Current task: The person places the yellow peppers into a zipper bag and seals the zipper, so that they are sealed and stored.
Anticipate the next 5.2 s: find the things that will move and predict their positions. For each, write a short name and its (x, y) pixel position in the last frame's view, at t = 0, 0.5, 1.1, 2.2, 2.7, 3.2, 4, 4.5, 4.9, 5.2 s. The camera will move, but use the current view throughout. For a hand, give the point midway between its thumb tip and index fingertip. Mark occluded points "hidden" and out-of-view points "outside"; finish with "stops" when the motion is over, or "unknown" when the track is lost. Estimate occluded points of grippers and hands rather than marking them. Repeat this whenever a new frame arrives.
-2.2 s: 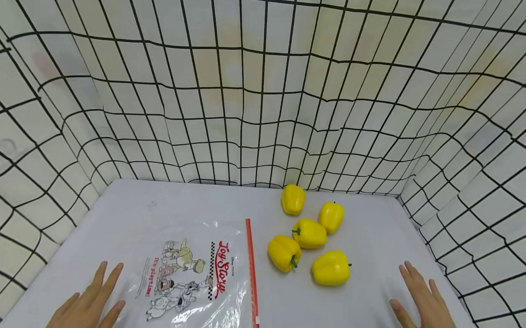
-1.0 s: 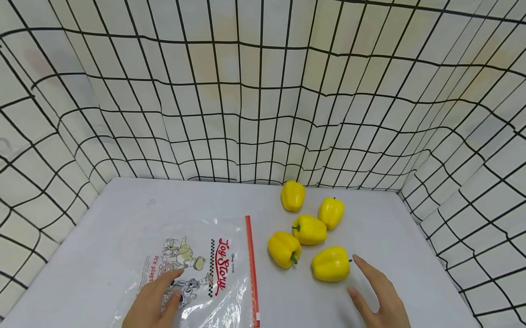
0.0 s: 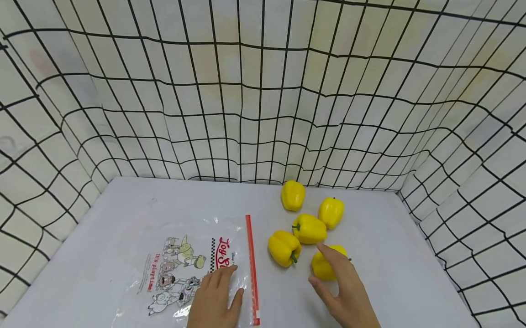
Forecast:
yellow bell pepper: (284, 249) (284, 249) (284, 249) (275, 245) (274, 245) (267, 246) (257, 256) (249, 259) (244, 258) (241, 259)
left hand: (231, 276) (253, 282) (245, 282) (242, 278) (237, 277) (235, 276) (232, 267) (236, 270) stops
right hand: (303, 261) (287, 256) (275, 251) (262, 247) (262, 247) (257, 246) (245, 257) (239, 260) stops

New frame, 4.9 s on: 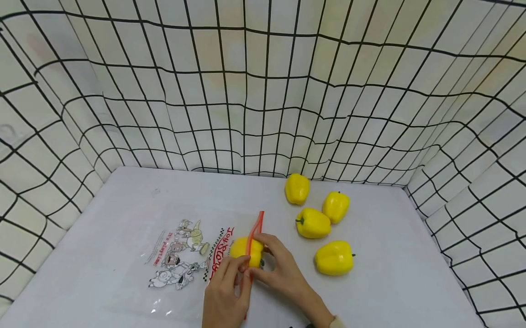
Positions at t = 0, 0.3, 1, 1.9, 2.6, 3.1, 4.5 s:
yellow bell pepper: (247, 252) (244, 253) (238, 253) (228, 254) (218, 256) (216, 251) (216, 251)
right hand: (239, 251) (240, 252) (238, 255) (233, 260) (235, 258) (261, 242) (324, 238)

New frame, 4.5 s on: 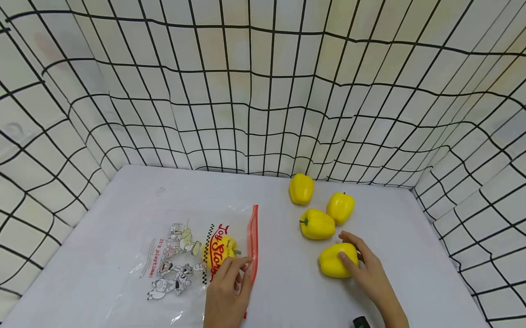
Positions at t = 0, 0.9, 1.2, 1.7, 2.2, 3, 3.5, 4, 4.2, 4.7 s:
yellow bell pepper: (338, 261) (336, 261) (336, 261) (330, 261) (309, 264) (278, 263) (267, 263) (254, 260) (249, 258) (241, 257)
right hand: (329, 239) (328, 256) (328, 256) (322, 255) (303, 259) (271, 257) (259, 257) (246, 256) (242, 254) (237, 254)

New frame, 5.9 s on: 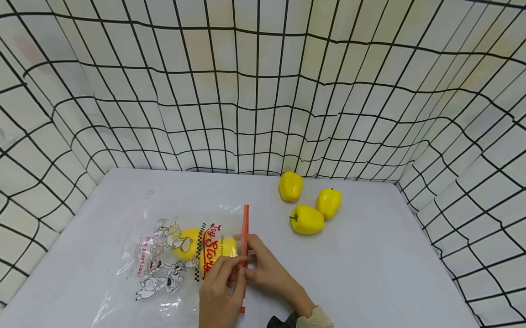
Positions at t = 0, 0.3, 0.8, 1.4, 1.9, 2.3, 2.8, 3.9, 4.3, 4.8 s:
yellow bell pepper: (219, 255) (215, 257) (205, 264) (199, 269) stops
right hand: (226, 253) (225, 253) (225, 256) (224, 266) (224, 259) (233, 247) (250, 232) (282, 216) (287, 217) (287, 219)

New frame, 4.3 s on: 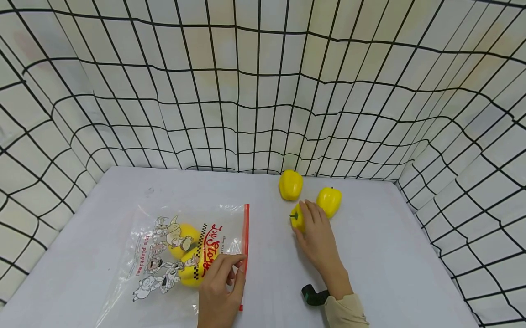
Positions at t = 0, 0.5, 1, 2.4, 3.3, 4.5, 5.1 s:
yellow bell pepper: (304, 218) (303, 217) (298, 216) (278, 217) (260, 233) (231, 249) (225, 254)
right hand: (287, 215) (287, 217) (285, 215) (274, 219) (259, 234) (234, 249) (228, 253)

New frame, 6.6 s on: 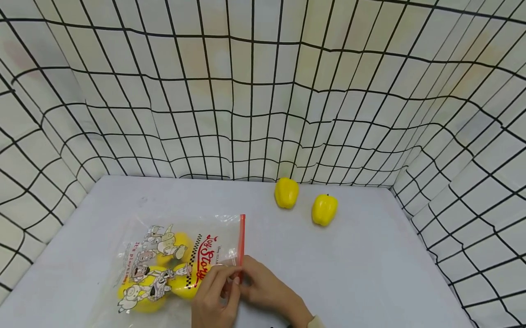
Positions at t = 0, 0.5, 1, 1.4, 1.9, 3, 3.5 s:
right hand: (219, 277) (230, 260) (263, 216) (277, 198) (277, 190) stops

